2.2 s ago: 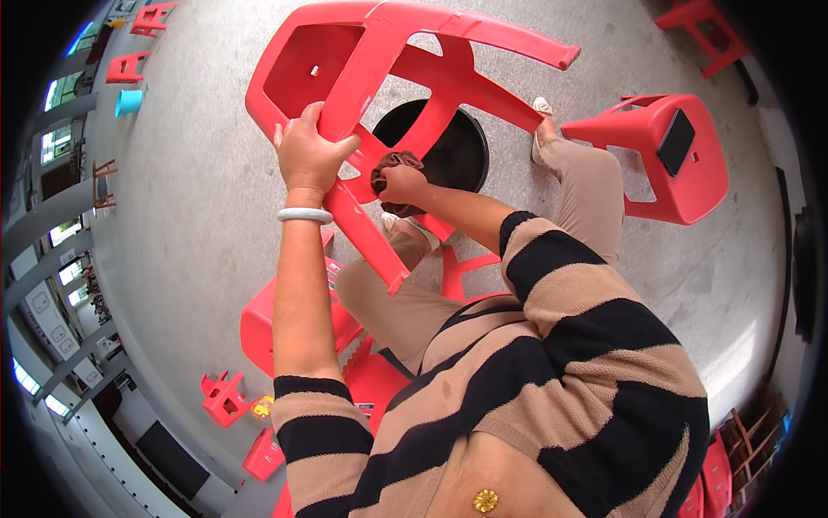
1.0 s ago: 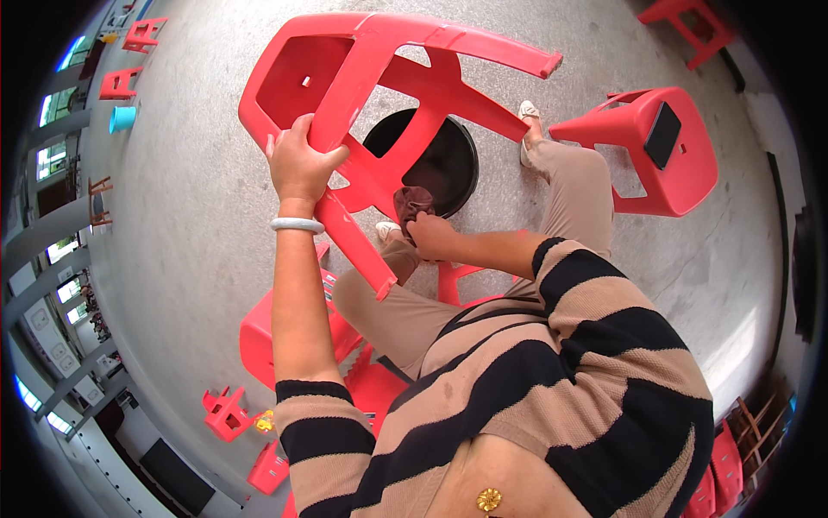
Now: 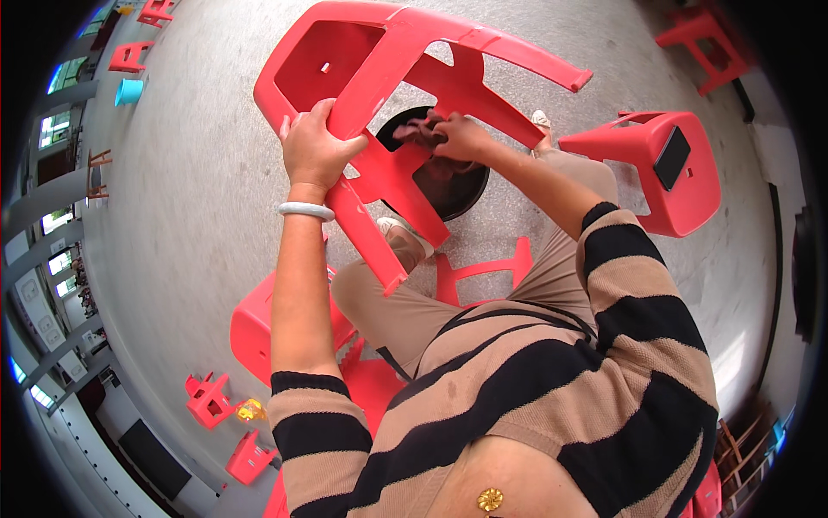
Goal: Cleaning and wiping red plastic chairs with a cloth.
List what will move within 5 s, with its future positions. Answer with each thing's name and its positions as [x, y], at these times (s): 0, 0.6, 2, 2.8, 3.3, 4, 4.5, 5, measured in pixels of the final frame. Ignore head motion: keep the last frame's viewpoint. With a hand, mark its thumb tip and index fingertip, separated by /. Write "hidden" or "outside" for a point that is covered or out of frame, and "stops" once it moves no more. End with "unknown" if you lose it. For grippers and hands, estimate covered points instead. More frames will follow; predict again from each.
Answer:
red plastic stool: [392, 113] [389, 112] [390, 108] [400, 100] [387, 110] [389, 105] [381, 107] [363, 119]
dark brown cloth: [424, 137] [381, 163] [414, 129] [480, 99] [488, 113] [492, 124] [487, 134] [446, 172]
left hand: [358, 137]/[335, 104] [357, 137]/[332, 105] [356, 137]/[333, 105] [359, 135]/[337, 101] [349, 140]/[328, 103] [329, 139]/[273, 113] [266, 159]/[300, 140] [354, 59]/[341, 70]
right hand: [438, 152]/[436, 135] [401, 185]/[398, 183] [415, 156]/[417, 158] [489, 114]/[490, 114] [514, 130]/[511, 127] [500, 142]/[500, 134] [500, 148]/[499, 142] [467, 184]/[464, 173]

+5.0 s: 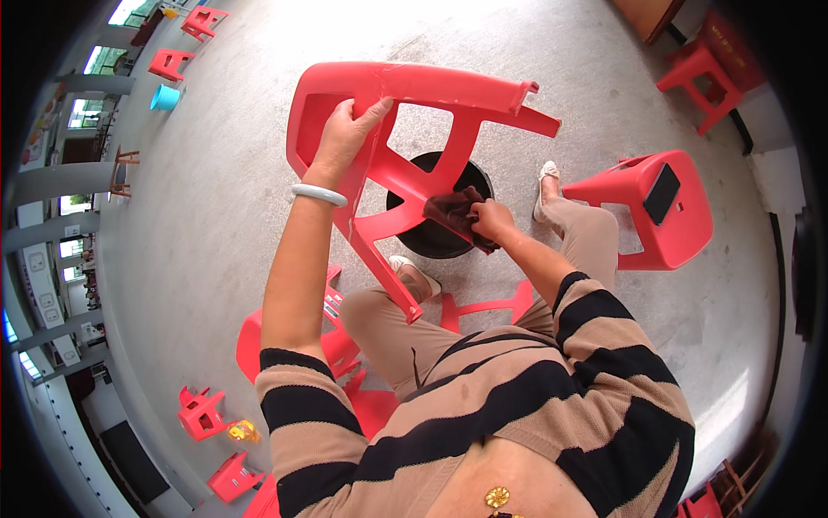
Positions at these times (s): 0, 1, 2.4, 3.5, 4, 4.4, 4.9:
red plastic stool: [388, 155] [404, 156] [417, 159] hidden [417, 158] [422, 157] [418, 151]
dark brown cloth: [457, 214] [393, 219] [431, 240] [419, 212] [435, 250] [409, 190] [460, 148]
left hand: [386, 103]/[374, 111] [379, 184]/[367, 146] [395, 167]/[384, 130] unknown
right hand: [475, 225]/[473, 216] [403, 237]/[400, 231] [445, 261]/[446, 260] [422, 235]/[420, 232] [448, 275]/[446, 273] [415, 209]/[414, 208] [457, 159]/[460, 160]

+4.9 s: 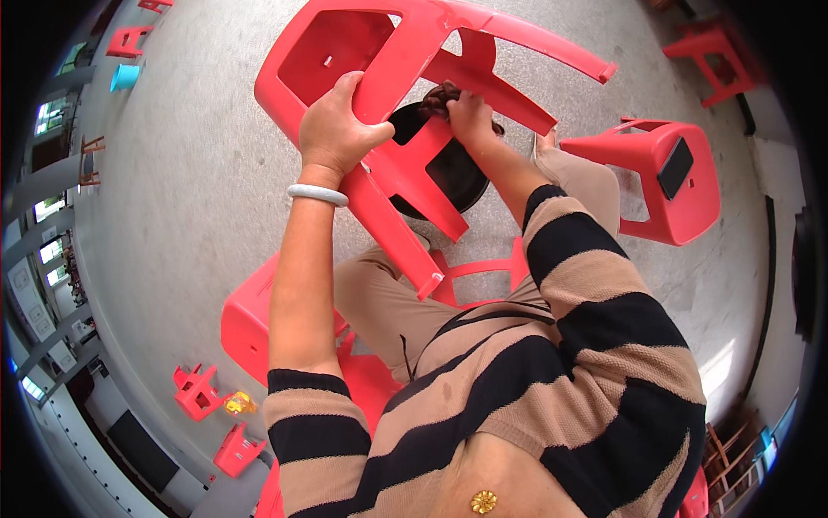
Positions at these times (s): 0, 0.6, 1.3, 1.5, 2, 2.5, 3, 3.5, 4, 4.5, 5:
red plastic stool: [401, 110] [395, 113] [395, 115] [394, 116] [391, 112] [395, 113] [393, 112] [395, 108] [381, 107] [359, 127] [337, 139]
dark brown cloth: [444, 101] [409, 189] [387, 150] [383, 158] [446, 219] [430, 109] [395, 182] [460, 225] [437, 120] [412, 112] [369, 123]
left hand: [374, 128]/[354, 83] [376, 122]/[353, 79] [370, 131]/[352, 88] [377, 128]/[353, 85] [371, 124]/[349, 82] [370, 133]/[350, 89] [369, 130]/[349, 87] [371, 122]/[350, 85] [398, 127]/[365, 104] [282, 116]/[310, 112] [215, 171]/[208, 137]
right hand: [441, 113]/[444, 113] [428, 218]/[429, 214] [383, 171]/[383, 168] [386, 175]/[390, 173] [458, 238]/[451, 232] [436, 103]/[441, 96] [409, 205]/[407, 188] [463, 232]/[458, 214] [416, 76]/[415, 78] [376, 87]/[371, 87] [362, 117]/[353, 99]

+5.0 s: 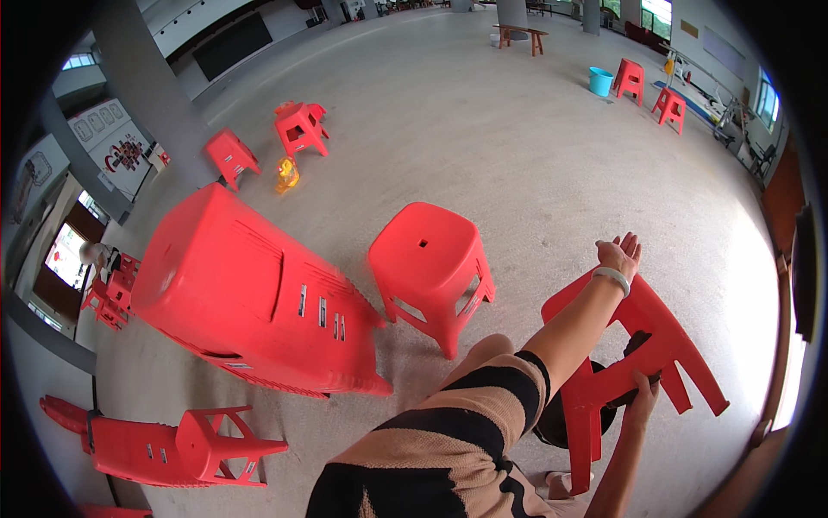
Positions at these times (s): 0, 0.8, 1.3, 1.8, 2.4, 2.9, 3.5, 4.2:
red plastic stool: [621, 350] [612, 344] [614, 340] [656, 270] [616, 276] [574, 232] [557, 258] [561, 271]
dark brown cloth: [634, 373] [635, 372] [647, 370] [632, 359] [590, 365] [576, 431] [569, 435] [569, 434]
left hand: [601, 245]/[623, 240] [563, 282]/[590, 282] [581, 266]/[609, 269] [631, 219]/[674, 227] [573, 261]/[600, 262] [541, 226]/[563, 213] [518, 274]/[535, 264] [476, 265]/[476, 268]
right hand: [641, 371]/[647, 361] [636, 371]/[640, 362] [645, 384]/[652, 371] [634, 356]/[637, 351] [586, 350]/[593, 351] [584, 426]/[592, 420] [576, 433]/[580, 430] [581, 430]/[581, 424]

